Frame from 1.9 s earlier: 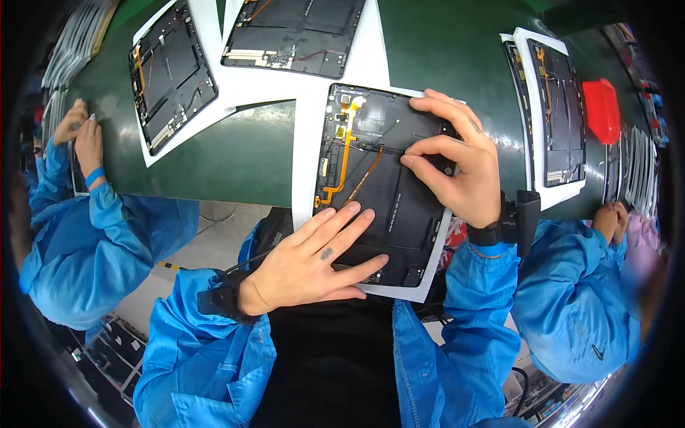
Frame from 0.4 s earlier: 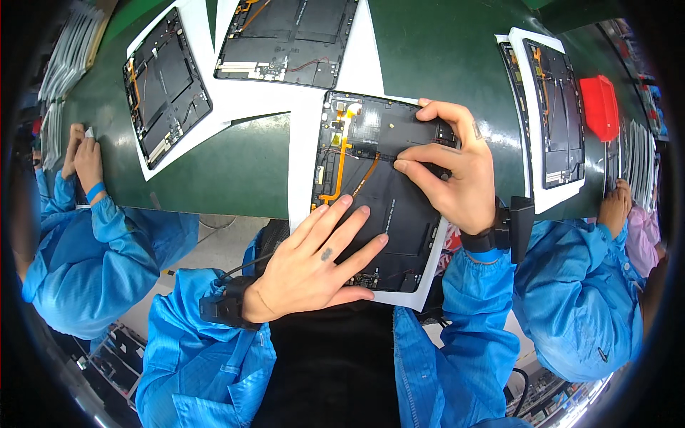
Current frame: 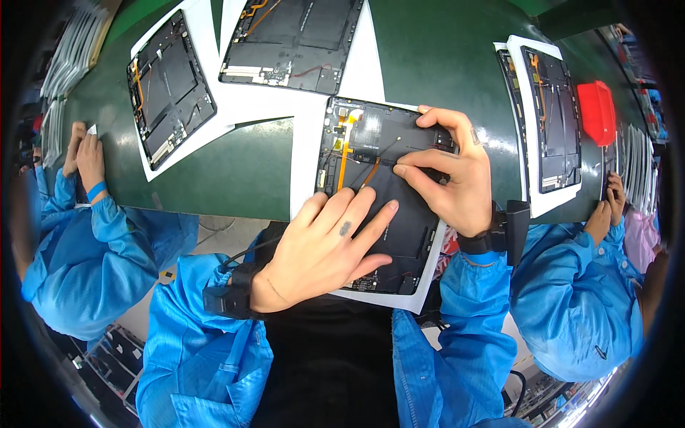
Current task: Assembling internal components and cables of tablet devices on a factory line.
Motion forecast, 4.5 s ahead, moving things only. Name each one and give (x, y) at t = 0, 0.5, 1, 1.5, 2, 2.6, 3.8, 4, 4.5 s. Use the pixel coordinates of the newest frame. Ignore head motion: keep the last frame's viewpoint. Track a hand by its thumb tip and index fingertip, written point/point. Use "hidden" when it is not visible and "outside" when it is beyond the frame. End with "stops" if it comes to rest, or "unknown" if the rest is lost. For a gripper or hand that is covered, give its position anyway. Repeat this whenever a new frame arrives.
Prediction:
black tablet housing on white sheet: (385, 195) (385, 195) (380, 203) (362, 200) outside (274, 25) (283, 30) stops
black tablet housing on white sheet: (553, 118) (553, 118) (553, 118) (553, 118) (553, 118) (553, 118) (548, 117) (548, 114) (569, 101)
thin brown flex cable: hidden hidden hidden hidden hidden hidden (532, 111) (535, 104) (492, 126)
left hand: (379, 266)/(394, 213) (380, 235)/(394, 181) (320, 254)/(328, 236) (289, 239)/(293, 227) (172, 24)/(187, 2) (217, 49)/(202, 20) (339, 243)/(351, 237) (346, 247)/(357, 239) (419, 282)/(438, 272)
right hand: (407, 174)/(407, 164) (422, 149)/(412, 135) (402, 166)/(407, 132) (475, 138)/(467, 116) (492, 129)/(462, 115) (514, 195)/(518, 188) (542, 213)/(545, 198) (550, 208)/(550, 196) (579, 198)/(585, 196)

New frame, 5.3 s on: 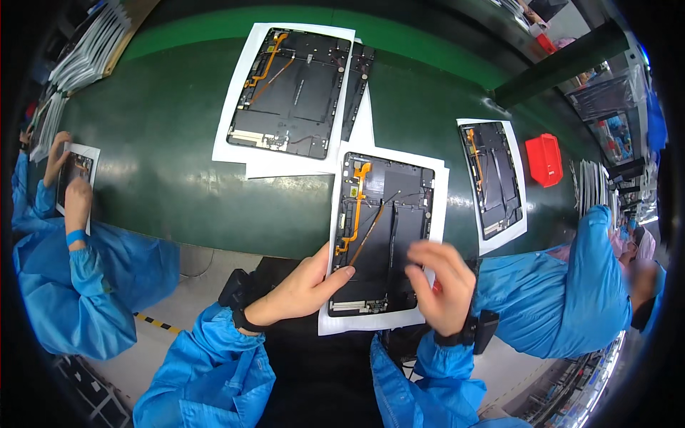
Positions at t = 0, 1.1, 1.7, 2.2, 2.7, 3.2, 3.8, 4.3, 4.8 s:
black tablet housing on white sheet: (382, 235) (371, 249) stops
thin brown flex cable: (367, 233) (352, 274) (343, 280) (344, 279) (336, 280) (340, 277) (343, 274) (351, 261) (358, 252)
small white adhesive backing strip: hidden (353, 275) (343, 283) (345, 277) (404, 248) hidden hidden hidden hidden
left hand: (352, 276)/(356, 240) (346, 296)/(362, 289) (336, 299)/(345, 292) (335, 304)/(344, 289) (322, 299)/(332, 292) (335, 292)/(336, 286) (343, 258)/(344, 245) (319, 249)/(334, 238) (329, 289)/(346, 270)
right hand: (407, 276)/(413, 261) (364, 302)/(363, 292) (346, 298)/(348, 284) (354, 290)/(352, 284) (419, 253)/(422, 250) (370, 294)/(367, 277) (369, 273)/(370, 261) (381, 240)/(383, 232) (383, 236)/(387, 228)

